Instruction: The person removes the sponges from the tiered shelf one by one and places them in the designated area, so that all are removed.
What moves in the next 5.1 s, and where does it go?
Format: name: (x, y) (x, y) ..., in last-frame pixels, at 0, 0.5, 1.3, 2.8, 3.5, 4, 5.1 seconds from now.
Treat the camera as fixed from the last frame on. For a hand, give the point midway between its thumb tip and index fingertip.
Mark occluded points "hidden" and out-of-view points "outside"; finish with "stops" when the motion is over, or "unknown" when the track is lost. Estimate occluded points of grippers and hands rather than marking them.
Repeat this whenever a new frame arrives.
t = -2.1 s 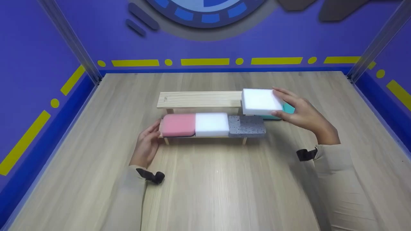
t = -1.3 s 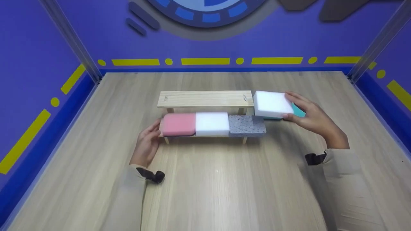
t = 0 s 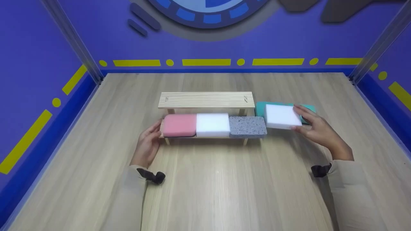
white sponge: (283, 116) (280, 124) (279, 129) stops
right hand: (294, 120) (290, 126) (290, 131) (289, 133) (286, 126) (281, 125) (258, 128)

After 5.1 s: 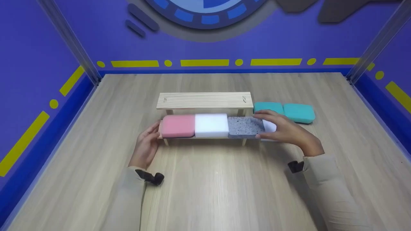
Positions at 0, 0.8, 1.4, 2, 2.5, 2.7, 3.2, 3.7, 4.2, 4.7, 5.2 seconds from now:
gray speckled sponge: (246, 127) (246, 127) (247, 127) (247, 127) (249, 127) (250, 127) (253, 126) (259, 126) (266, 125) (272, 125) (278, 125)
right hand: (257, 129) (249, 133) stops

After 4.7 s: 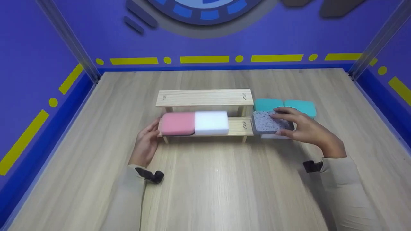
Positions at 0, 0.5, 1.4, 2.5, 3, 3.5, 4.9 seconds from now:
gray speckled sponge: (273, 123) (279, 122) (292, 122) (306, 124) (311, 124) (312, 125) (309, 129)
right hand: (275, 127) (282, 126) (294, 126) (309, 127) (313, 127) (315, 128) (310, 133)

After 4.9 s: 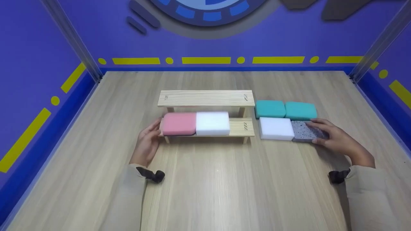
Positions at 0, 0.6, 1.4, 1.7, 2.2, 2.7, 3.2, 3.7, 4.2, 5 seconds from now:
right hand: (311, 135) (310, 136) (311, 131) (310, 125) (303, 120) (293, 117) (282, 115) (272, 114) (258, 114) (239, 119)

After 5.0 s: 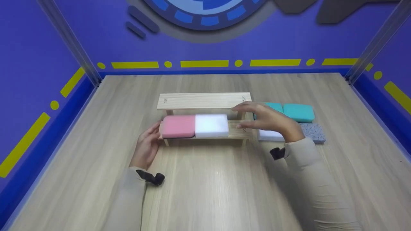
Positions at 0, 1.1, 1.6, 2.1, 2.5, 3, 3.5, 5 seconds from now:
white sponge: (211, 126) (211, 126) (212, 126) (213, 127) (214, 128) (218, 130) (221, 132) (245, 135)
right hand: (237, 121) (215, 130) (215, 130) (216, 133) (218, 133) (221, 135) (225, 138) (250, 142)

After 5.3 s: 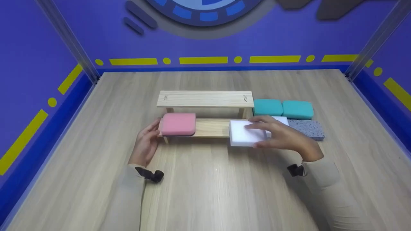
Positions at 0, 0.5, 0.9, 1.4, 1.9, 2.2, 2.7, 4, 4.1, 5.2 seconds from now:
white sponge: (249, 133) (254, 134) (259, 135) (264, 136) (271, 136) (275, 136) (277, 140) (278, 144) stops
right hand: (253, 139) (259, 141) (264, 142) (269, 142) (275, 143) (278, 144) (281, 147) (280, 150) stops

